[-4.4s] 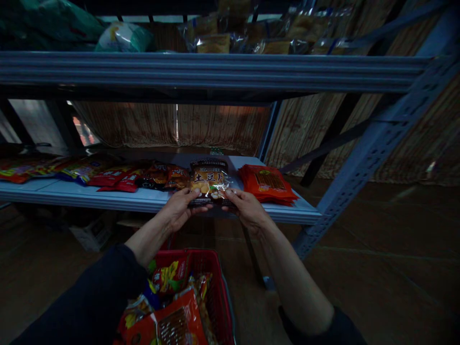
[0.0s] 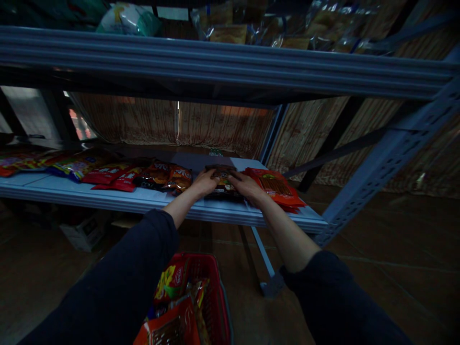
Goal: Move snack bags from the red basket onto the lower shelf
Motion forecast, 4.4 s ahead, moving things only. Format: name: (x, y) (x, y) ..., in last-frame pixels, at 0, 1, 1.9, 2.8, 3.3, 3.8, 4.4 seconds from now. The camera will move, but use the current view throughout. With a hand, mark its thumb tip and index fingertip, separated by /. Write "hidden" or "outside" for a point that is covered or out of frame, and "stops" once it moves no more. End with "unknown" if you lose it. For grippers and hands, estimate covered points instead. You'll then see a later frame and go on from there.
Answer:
orange spicy strip packet: (170, 328) (170, 328) (169, 339) (181, 297) (194, 290) (194, 292) (173, 317)
left hand: (218, 178)/(216, 170) (206, 206)/(215, 200) (139, 340)/(143, 339) (161, 292)/(160, 289) (156, 289)/(153, 286) (171, 307)/(170, 306) (171, 311)/(182, 305)
right hand: (229, 175)/(229, 171) (240, 203)/(239, 188) (196, 319)/(192, 322) (210, 300)/(206, 288) (217, 297)/(215, 291) (213, 299)/(210, 295) (198, 314)/(198, 291)

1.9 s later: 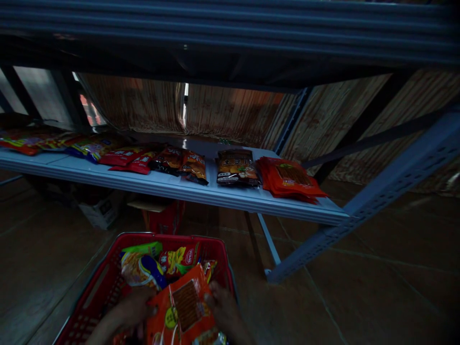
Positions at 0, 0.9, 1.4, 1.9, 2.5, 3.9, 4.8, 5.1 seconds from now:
orange spicy strip packet: (183, 309) (196, 274) (207, 269) (208, 271) (189, 290) (209, 276) (217, 271) (215, 285)
left hand: (155, 307)/(159, 306) (176, 269)/(174, 266) (171, 266)/(167, 263) (186, 282)/(184, 281) (186, 286)/(194, 281) (199, 278)/(200, 275) unknown
right hand: (207, 295)/(204, 297) (223, 279)/(219, 268) (230, 277)/(228, 272) (226, 279)/(221, 275) (212, 290)/(211, 271) (222, 282)/(218, 276) (218, 284)/(215, 271) (227, 279)/(220, 272)

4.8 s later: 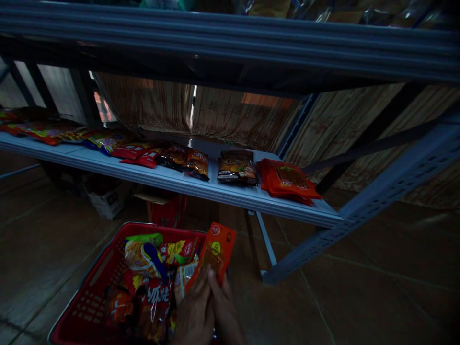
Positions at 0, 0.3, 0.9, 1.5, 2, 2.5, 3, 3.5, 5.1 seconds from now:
orange spicy strip packet: (213, 259) (210, 268) (206, 265) (200, 262) (206, 258) (221, 257) (273, 231) (307, 176) (293, 181)
right hand: (213, 271)/(211, 261) (222, 267)/(216, 262) (216, 277)/(211, 269) (212, 283)/(208, 275) (215, 281)/(210, 273) (234, 282)/(226, 273) (287, 260)/(276, 254) (326, 188)/(321, 184) unknown

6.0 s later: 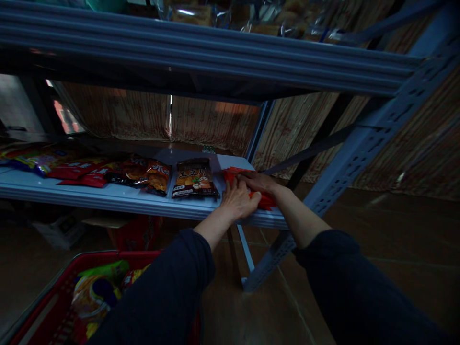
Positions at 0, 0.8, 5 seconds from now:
left hand: (259, 193)/(245, 180) (253, 188)/(243, 178) (117, 323)/(124, 314)
right hand: (238, 176)/(235, 175) (254, 175)/(251, 174) outside/(122, 329)

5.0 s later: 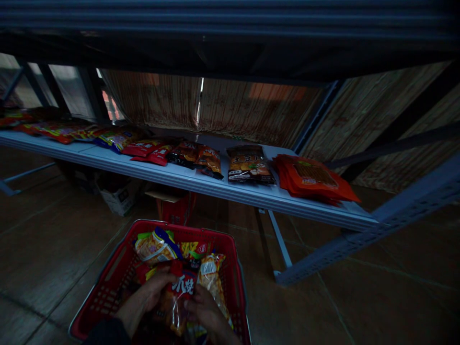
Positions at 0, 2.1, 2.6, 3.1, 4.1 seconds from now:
red snack bag with white lettering: (180, 295) (159, 283) (153, 268) (183, 280) (186, 280)
blue and yellow snack bag: (157, 246) (144, 244) (132, 258) stops
left hand: (180, 281)/(182, 274) (154, 258)/(154, 257) (149, 251)/(149, 251) (178, 250)/(176, 250) (187, 239)/(186, 241)
right hand: (183, 303)/(182, 286) (208, 280)/(203, 269) (179, 305)/(175, 300) (188, 284)/(186, 272) (193, 290)/(188, 274)

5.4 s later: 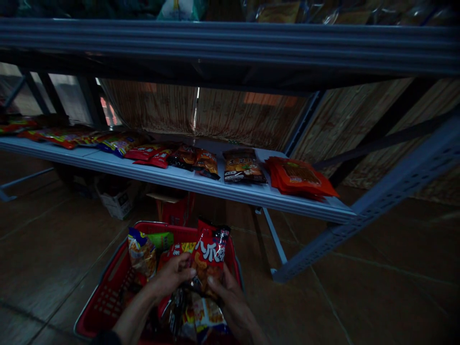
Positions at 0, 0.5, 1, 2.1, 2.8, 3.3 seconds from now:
left hand: (199, 271)/(204, 259) (200, 285)/(206, 257) (200, 270)/(196, 256) unknown
right hand: (211, 276)/(210, 256) (214, 277)/(214, 257) (215, 269)/(222, 252) (204, 284)/(215, 256) (216, 269)/(216, 253) (214, 271)/(216, 256)

